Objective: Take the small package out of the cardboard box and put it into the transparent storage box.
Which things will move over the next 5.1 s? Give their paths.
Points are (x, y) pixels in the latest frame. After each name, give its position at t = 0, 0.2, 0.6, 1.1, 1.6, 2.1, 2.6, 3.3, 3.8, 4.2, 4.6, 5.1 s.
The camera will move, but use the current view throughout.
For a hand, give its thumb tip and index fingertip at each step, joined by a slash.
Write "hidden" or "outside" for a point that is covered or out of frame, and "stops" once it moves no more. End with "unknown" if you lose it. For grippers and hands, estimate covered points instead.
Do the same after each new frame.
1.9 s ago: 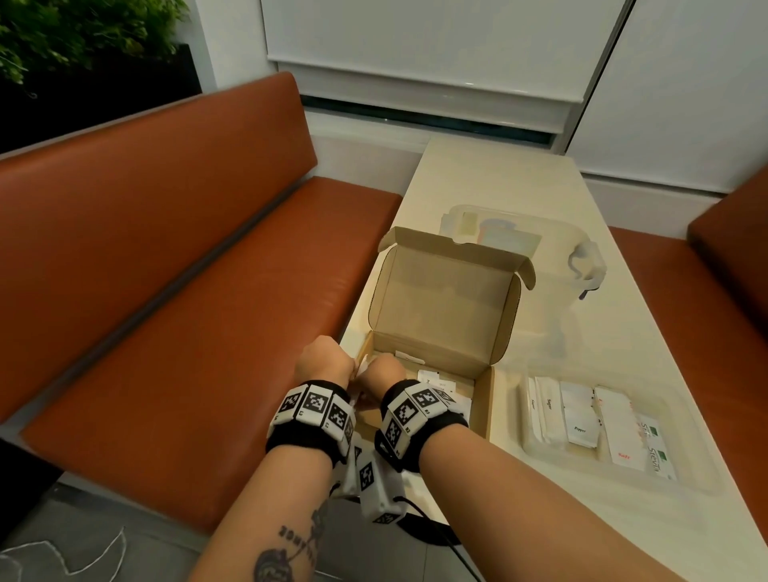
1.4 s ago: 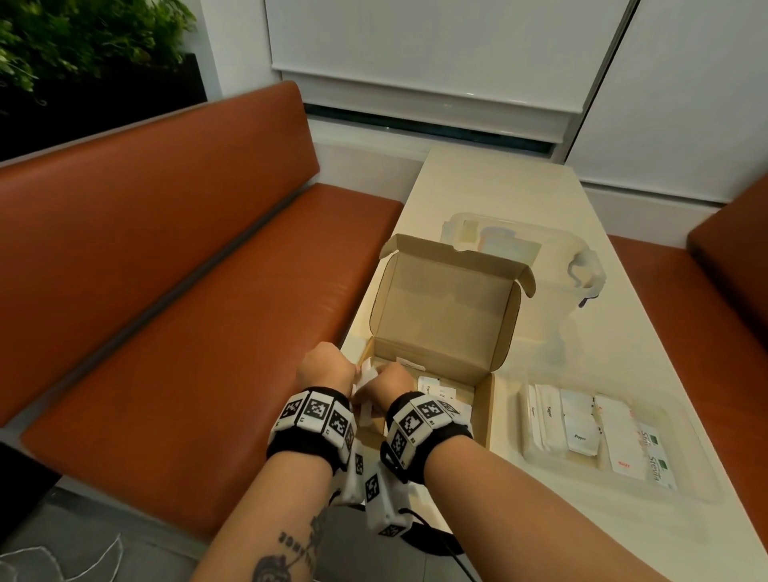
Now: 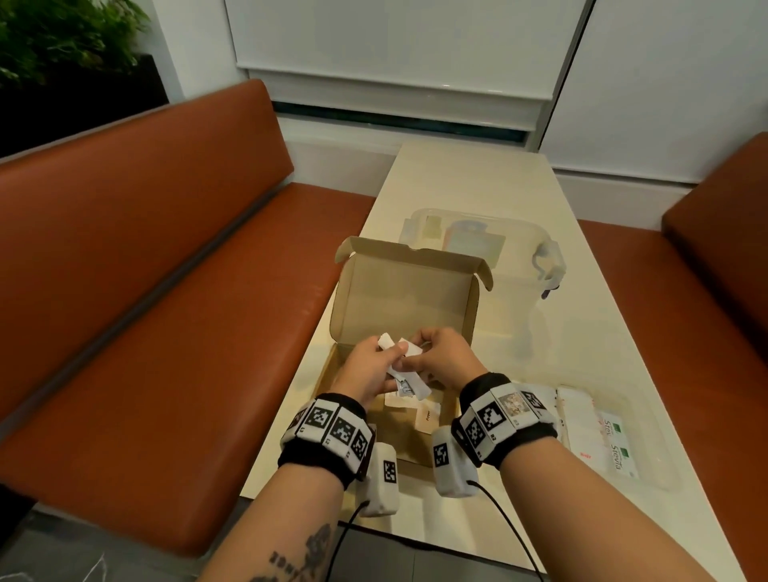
bunch of small white packets: (403, 366) (422, 368) (499, 373) (595, 391) (582, 395) (579, 384) (568, 391) (554, 379) (539, 359) (517, 356) (520, 357) (506, 354)
green and white Stevia packet: hidden hidden hidden hidden (604, 399) (598, 404) (622, 419) hidden hidden hidden hidden hidden
left hand: (404, 342)/(403, 347) (421, 346)/(417, 348) (497, 351)/(493, 353) (590, 370)/(583, 373) (585, 376)/(580, 378) (595, 388)/(586, 379) (571, 374)/(569, 372) (559, 363)/(552, 360) (535, 338)/(533, 342) (502, 361)/(528, 346) (535, 358)/(529, 362) (506, 345)/(515, 348)
right hand: (393, 366)/(408, 354) (419, 368)/(430, 354) (515, 367)/(517, 367) (619, 411)/(625, 401) (620, 407)/(621, 400) (602, 386)/(601, 371) (653, 422)/(648, 415) (589, 382)/(595, 396) (565, 388)/(578, 387) (580, 365)/(592, 376) (569, 373)/(580, 369) (517, 403)/(530, 402)

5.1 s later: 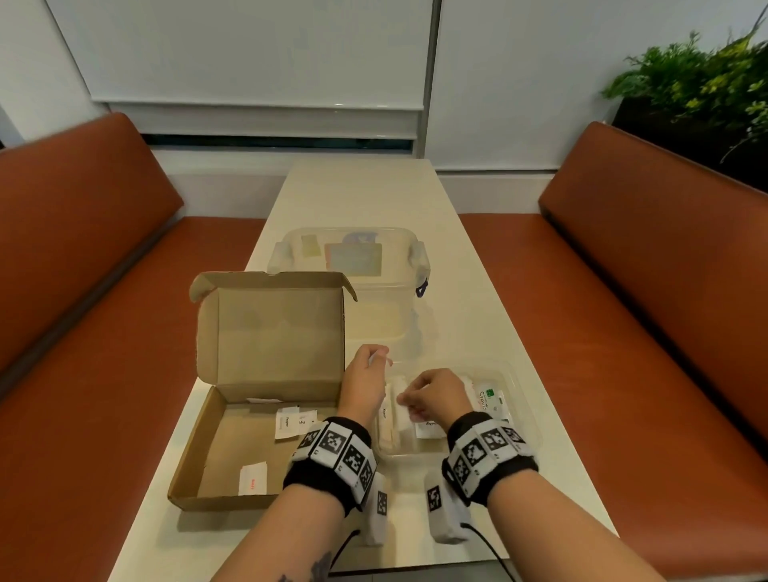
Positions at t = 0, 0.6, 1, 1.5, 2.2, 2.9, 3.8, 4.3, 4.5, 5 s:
bunch of small white packets: (382, 359) (396, 361) (432, 371) (427, 417) (425, 413) hidden hidden hidden hidden hidden
left hand: (380, 351)/(389, 351) (387, 358)/(394, 335) (422, 364)/(422, 362) (358, 389)/(369, 368) (356, 387)/(370, 372) (224, 395)/(235, 398) (219, 404)/(239, 391) (211, 421)/(234, 398) (210, 423)/(233, 400) (223, 424)/(242, 406)
right hand: (400, 403)/(409, 400) (407, 365)/(404, 364) (437, 368)/(438, 364) (433, 412)/(430, 410) (429, 421)/(430, 417) (277, 395)/(280, 399) (236, 400)/(239, 407) (270, 426)/(282, 410) (272, 415)/(284, 401) (280, 423)/(284, 407)

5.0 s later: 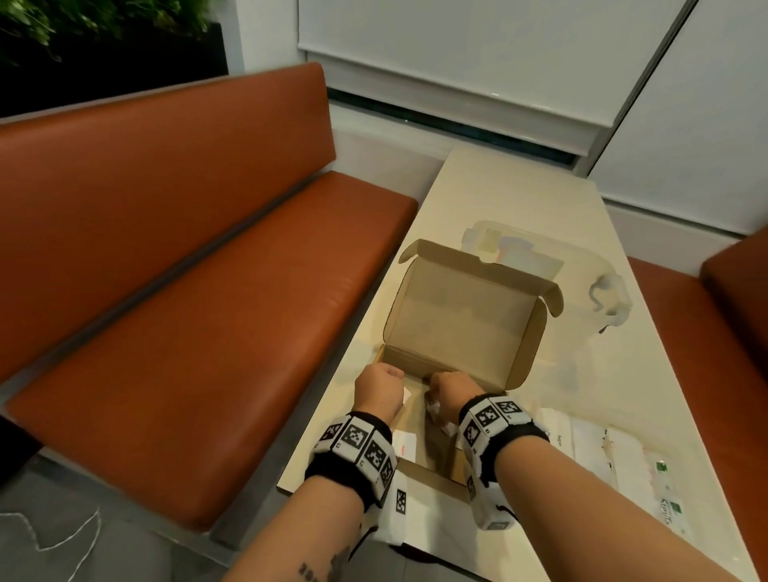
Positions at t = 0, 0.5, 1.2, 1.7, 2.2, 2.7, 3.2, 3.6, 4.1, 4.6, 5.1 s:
small stack of white packets: hidden (419, 396) (397, 375) (388, 374) (399, 367) (389, 375) (425, 381) (430, 388) (428, 396) (465, 402) (578, 429)
white packet with red print: (404, 445) (404, 445) (404, 445) (404, 445) (404, 445) (420, 405) (436, 366) (441, 383) (435, 392) (465, 401) hidden
white packet with black print: (467, 433) (467, 433) (467, 433) (467, 433) (467, 433) (467, 433) (467, 433) (474, 423) (483, 411) (494, 399) (611, 438)
left hand: (386, 383)/(402, 372) (418, 363)/(414, 374) (394, 369)/(393, 351) (377, 365)/(397, 351) (391, 356)/(393, 352) (377, 363)/(388, 352) (423, 358)/(427, 364) (417, 375)/(430, 368) (409, 382)/(429, 382) (451, 384)/(476, 389) (581, 424)/(589, 423)
right hand: (432, 403)/(433, 388) (415, 393)/(423, 372) (408, 410)/(411, 388) (419, 405)/(419, 404) (415, 385)/(412, 376) (401, 435)/(393, 433) (434, 380)/(438, 360) (460, 436)/(459, 405) (455, 440)/(458, 417) (503, 403)/(495, 397) (619, 434)/(616, 441)

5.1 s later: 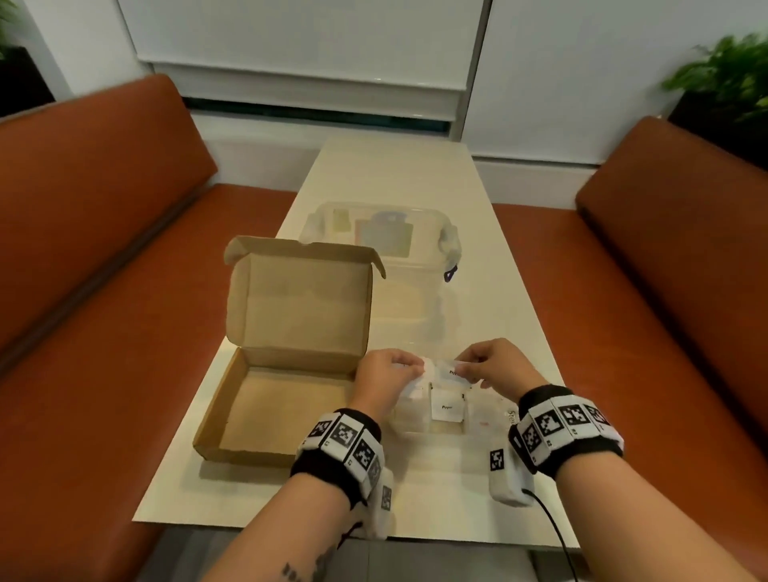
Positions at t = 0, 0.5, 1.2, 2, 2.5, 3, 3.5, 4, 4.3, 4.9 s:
small stack of white packets: (420, 373) (431, 375) (429, 377) (448, 375) (442, 371) (441, 363) (440, 365) (440, 371) (445, 366) (421, 369)
white packet with red print: hidden hidden hidden (493, 391) (483, 409) (478, 408) hidden hidden hidden hidden
white packet with black print: (452, 372) (447, 396) (445, 400) hidden hidden hidden hidden hidden hidden hidden
left hand: (422, 368)/(425, 366) (428, 365)/(434, 363) (420, 368)/(433, 365) (443, 367)/(453, 352) (439, 363)/(450, 348) (443, 365)/(452, 343) (448, 362)/(446, 332) (443, 378)/(451, 347) (448, 360)/(448, 351) (427, 352)/(431, 344)
right hand: (457, 367)/(456, 373) (450, 399)/(449, 404) (449, 385)/(451, 391) (497, 398)/(490, 390) (487, 414)/(484, 404) (482, 412)/(483, 411) (453, 365)/(457, 361) (463, 362)/(465, 360) (468, 367)/(475, 356) (448, 407)/(456, 404)

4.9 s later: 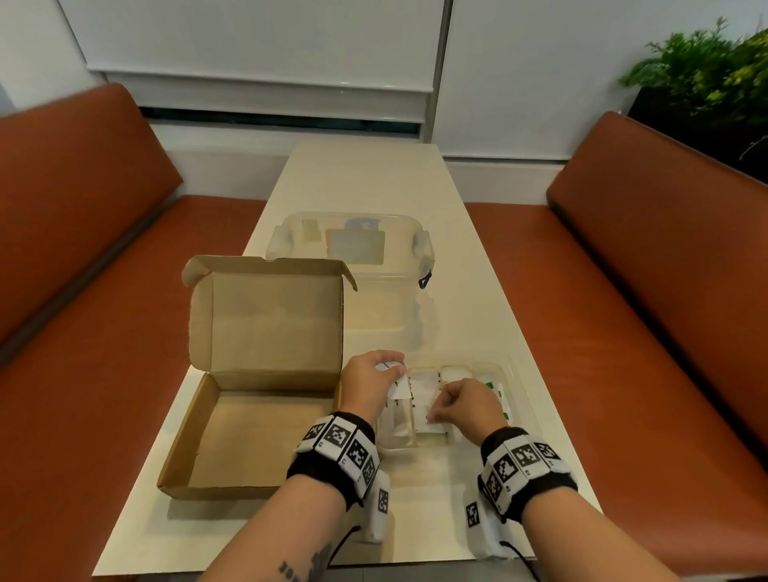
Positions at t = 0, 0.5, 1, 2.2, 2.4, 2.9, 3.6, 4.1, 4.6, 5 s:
small stack of white packets: (397, 383) (401, 379) (407, 366) (405, 375) (406, 367) (429, 377) (426, 407) (425, 411) (424, 407) (430, 416)
left hand: (403, 364)/(406, 356) (408, 369)/(414, 361) (398, 359)/(412, 341) (394, 365)/(406, 341) (403, 365)/(393, 328) (428, 370)/(425, 369) (358, 381)/(362, 366) (358, 380)/(360, 368) (357, 379)/(360, 368) (354, 346)/(354, 359)
right hand: (427, 419)/(435, 416) (431, 418)/(441, 413) (421, 385)/(427, 381) (432, 408)/(434, 406) (430, 354)/(426, 364) (432, 365)/(436, 357) (434, 413)/(428, 414) (438, 421)/(432, 421) (439, 416)/(430, 414) (403, 365)/(412, 372)

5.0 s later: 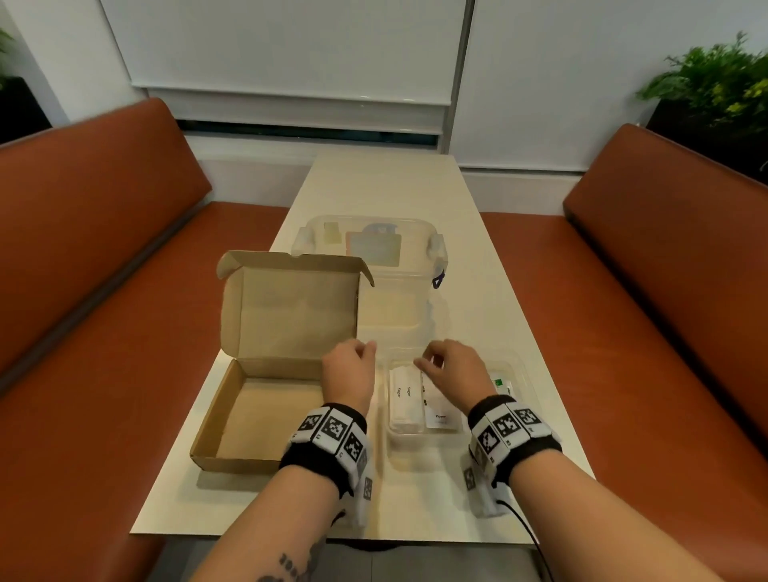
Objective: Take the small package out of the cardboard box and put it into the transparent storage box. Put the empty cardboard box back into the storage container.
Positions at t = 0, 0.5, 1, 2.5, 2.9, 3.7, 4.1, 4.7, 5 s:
brown cardboard box: (286, 360) (293, 362) (252, 364) (270, 397) (251, 346) (347, 185) (365, 225) (363, 247) (365, 254)
left hand: (369, 337)/(369, 350) (204, 275)/(183, 289) (126, 296)/(193, 300) (223, 392)/(196, 381) (215, 343)/(189, 350) (309, 188)/(293, 170) (330, 232)/(314, 207) (331, 243)/(323, 250) (340, 253)/(323, 264)
right hand: (415, 357)/(423, 364) (357, 287)/(363, 300) (357, 277)/(306, 300) (308, 379)/(328, 379) (292, 334)/(315, 329) (398, 210)/(411, 184) (406, 244)/(419, 222) (405, 247)/(410, 242) (399, 261)/(404, 261)

